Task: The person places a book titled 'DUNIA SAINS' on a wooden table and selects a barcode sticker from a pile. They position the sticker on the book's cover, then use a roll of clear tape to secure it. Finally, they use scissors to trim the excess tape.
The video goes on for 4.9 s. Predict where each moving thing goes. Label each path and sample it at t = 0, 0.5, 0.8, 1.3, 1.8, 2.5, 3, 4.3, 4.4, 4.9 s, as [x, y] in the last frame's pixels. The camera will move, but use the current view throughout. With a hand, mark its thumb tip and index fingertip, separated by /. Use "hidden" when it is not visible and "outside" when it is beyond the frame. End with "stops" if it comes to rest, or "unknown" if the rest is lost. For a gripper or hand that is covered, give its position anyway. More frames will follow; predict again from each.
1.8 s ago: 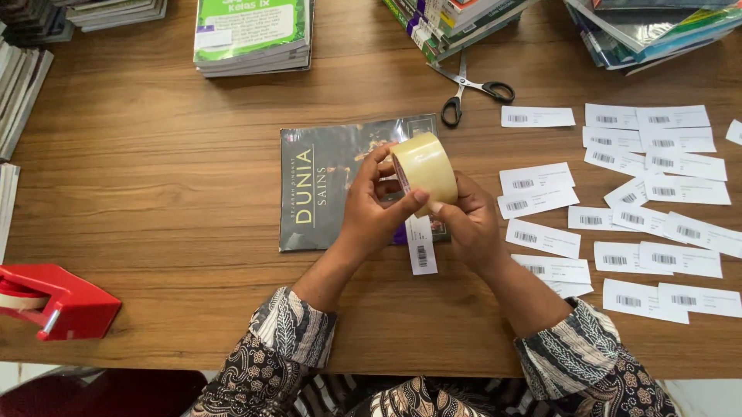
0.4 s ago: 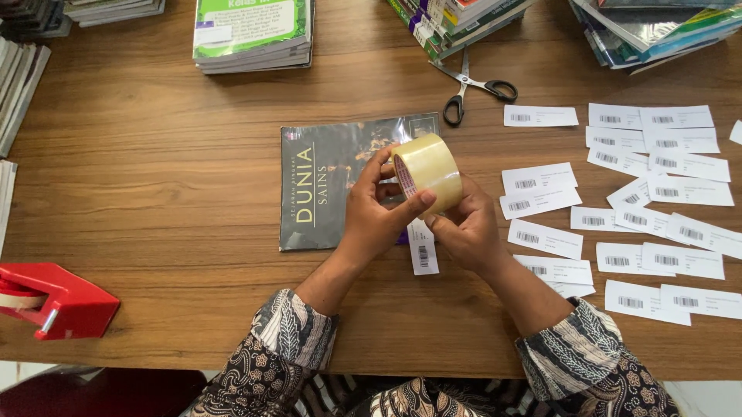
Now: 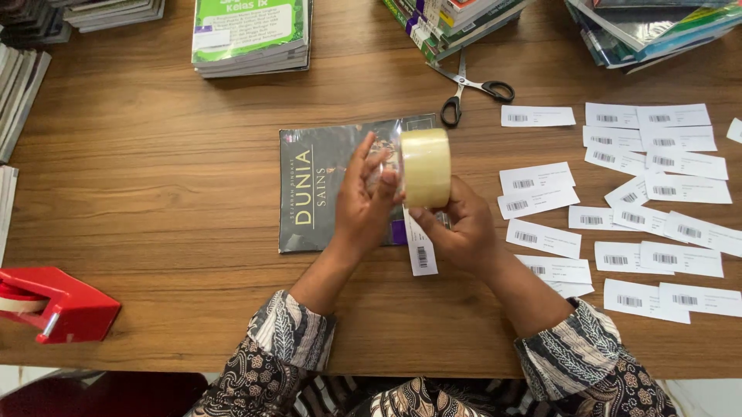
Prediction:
roll of clear tape: [424, 168] [447, 165] [449, 168] [449, 172] [453, 164] [441, 171] [447, 165] [424, 178] [421, 184] [441, 186]
left hand: [396, 172]/[373, 134] [418, 189]/[419, 185] [412, 186]/[417, 186] [407, 184]/[409, 187] [414, 189]/[416, 188] [406, 194]/[406, 196] [417, 193]/[419, 188] [429, 215]/[422, 191] [431, 211]/[424, 185] [430, 177]/[431, 176]
right hand: [412, 207]/[420, 194] [420, 193]/[431, 188] [423, 196]/[433, 188] [425, 201]/[432, 191] [428, 194]/[438, 184] [418, 206]/[445, 174] [424, 200]/[454, 170] [438, 192]/[437, 195] [437, 197]/[438, 200] [465, 240]/[501, 189]

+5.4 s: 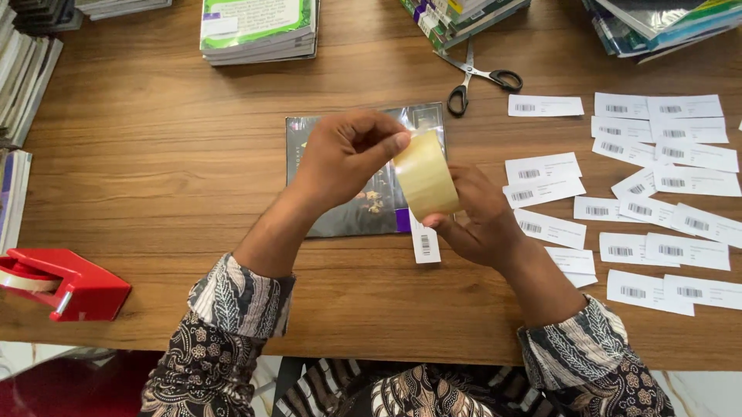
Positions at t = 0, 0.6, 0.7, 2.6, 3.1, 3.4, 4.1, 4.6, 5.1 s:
roll of clear tape: [425, 176] [411, 119] [410, 120] [408, 125] [410, 128] [409, 130] [411, 130] [411, 131] [420, 250]
left hand: [405, 137]/[406, 137] [380, 74]/[383, 83] [381, 75]/[384, 84] [384, 80]/[386, 93] [386, 81]/[387, 94] [387, 84]/[389, 97] [390, 84]/[391, 98] [387, 82]/[386, 100] [409, 201]/[413, 201]
right hand: [425, 217]/[432, 192] [414, 226]/[411, 202] [414, 228]/[412, 202] [419, 224]/[417, 198] [421, 220]/[423, 197] [419, 215]/[423, 194] [418, 224]/[417, 205] [432, 204]/[451, 184] [413, 294]/[423, 274]

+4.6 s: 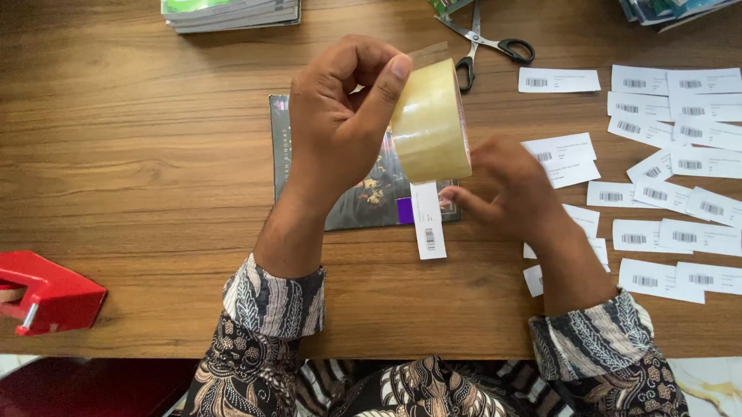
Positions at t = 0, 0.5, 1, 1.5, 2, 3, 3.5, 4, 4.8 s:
roll of clear tape: [431, 122] [435, 251] [428, 279] [449, 317] [451, 333] [447, 342] stops
left hand: [402, 60]/[400, 83] [423, 198]/[427, 197] [434, 229]/[431, 232] [446, 188]/[435, 196] [440, 170]/[431, 182] [428, 174]/[424, 176] stops
right hand: [445, 195]/[466, 171] [427, 297]/[437, 273] [424, 322]/[426, 305] [435, 383]/[435, 341] [437, 385]/[448, 377] [442, 374]/[451, 377] [446, 372]/[451, 371] stops

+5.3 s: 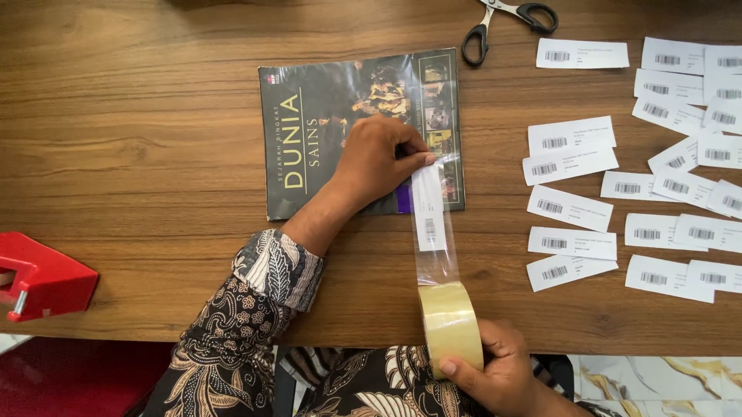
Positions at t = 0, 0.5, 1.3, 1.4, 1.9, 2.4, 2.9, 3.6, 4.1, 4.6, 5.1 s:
roll of clear tape: [451, 328] [451, 330] [447, 339] [447, 338] [448, 335] [448, 330] [450, 320] [446, 325] [450, 319] [455, 316] [452, 308]
dark DUNIA SAINS book: [363, 137] [363, 137] [363, 137] [363, 137] [363, 137] [362, 134] [362, 130] [365, 130] [365, 130] [367, 124] [376, 97]
white barcode sticker: [428, 207] [428, 207] [428, 207] [428, 207] [428, 207] [433, 210] [433, 201] [434, 204] [434, 204] [438, 196] [443, 191]
left hand: [433, 157]/[420, 155] [420, 143]/[411, 142] [383, 255]/[437, 158] [387, 251]/[438, 155] [399, 240]/[446, 175] [408, 221]/[447, 171] [407, 207]/[452, 181] [409, 212]/[455, 199] [396, 212]/[456, 190] [415, 201]/[458, 183] [422, 181]/[459, 166]
right hand: [443, 361]/[451, 355] [443, 362]/[448, 353] [438, 373]/[429, 372] [439, 370]/[429, 369] [439, 369]/[431, 366] [441, 366]/[433, 352] [440, 363]/[435, 346] [438, 372]/[428, 352] [444, 364]/[436, 341] [447, 361]/[439, 337] [445, 356]/[439, 328]

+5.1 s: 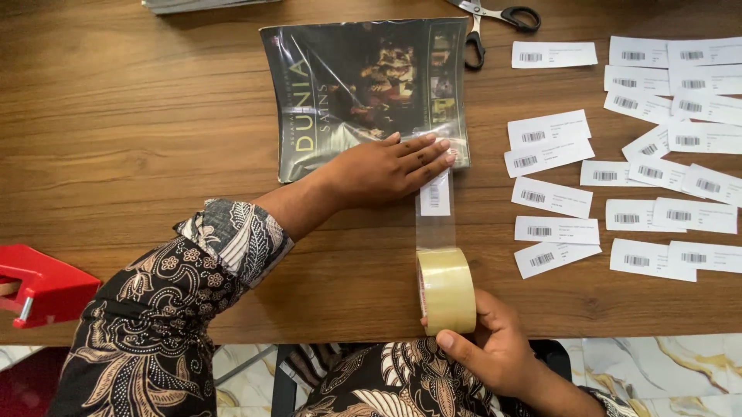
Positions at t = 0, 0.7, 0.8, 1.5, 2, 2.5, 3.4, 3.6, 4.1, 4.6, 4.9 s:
roll of clear tape: [446, 291] [448, 281] [447, 282] [448, 280] [453, 274] [473, 312] [431, 224] [430, 228] [432, 228] [429, 227] [430, 241]
dark DUNIA SAINS book: [371, 98] [376, 108] [375, 108] [374, 103] [390, 97] [348, 193] [362, 218] stops
white barcode sticker: [435, 184] [436, 173] [436, 174] [433, 169] [446, 152] [461, 164] [414, 147] [413, 151] [413, 151] [412, 147] [411, 145]
left hand: [415, 176]/[449, 161] [411, 189]/[440, 152] [409, 187]/[440, 154] [411, 167]/[431, 155] [414, 142]/[438, 136] [410, 151]/[446, 128] [393, 178]/[409, 124] [396, 204]/[424, 122] [399, 204]/[430, 130] [390, 219]/[426, 156] [382, 234]/[424, 151]
right hand: [441, 336]/[435, 312] [441, 317]/[436, 299] [442, 317]/[436, 298] [443, 316]/[435, 299] [440, 327]/[434, 306] [449, 389]/[449, 356] [412, 269]/[417, 251] [413, 272]/[420, 251] [418, 272]/[422, 251] [420, 270]/[418, 249] [423, 276]/[421, 261]

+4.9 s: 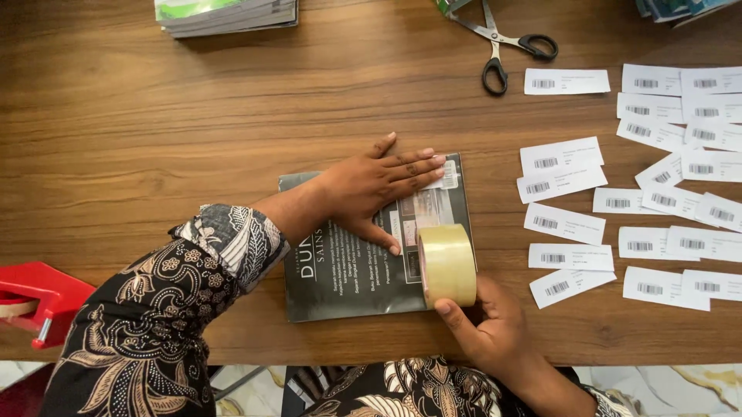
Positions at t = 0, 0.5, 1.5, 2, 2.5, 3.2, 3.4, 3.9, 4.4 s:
roll of clear tape: [446, 265] [443, 267] [438, 257] [393, 208] [385, 207] [378, 208] [379, 208] [382, 209] [384, 202]
dark DUNIA SAINS book: [376, 237] [374, 238] [373, 229] [388, 155] [394, 149] stops
white barcode sticker: [428, 168] [427, 164] [426, 169] [469, 162] [469, 168] stops
black-handled scissors: [495, 37] [495, 37] [495, 37] [495, 37] [495, 37] [478, 37] [480, 43] [477, 57] [491, 249]
left hand: [397, 255]/[440, 173] [403, 251]/[444, 194] [394, 244]/[403, 182] [400, 162]/[406, 103] [388, 239]/[361, 184] [374, 226]/[357, 203] [375, 225]/[360, 201] [382, 230]/[357, 198] [383, 228]/[354, 196]
right hand: [440, 302]/[438, 285] [438, 309]/[440, 289] [425, 316]/[436, 276] [376, 313]/[387, 244] [410, 293]/[408, 263] [470, 81]/[493, 59] [472, 74]/[493, 62] [491, 85]/[474, 77] [508, 282]/[481, 276]

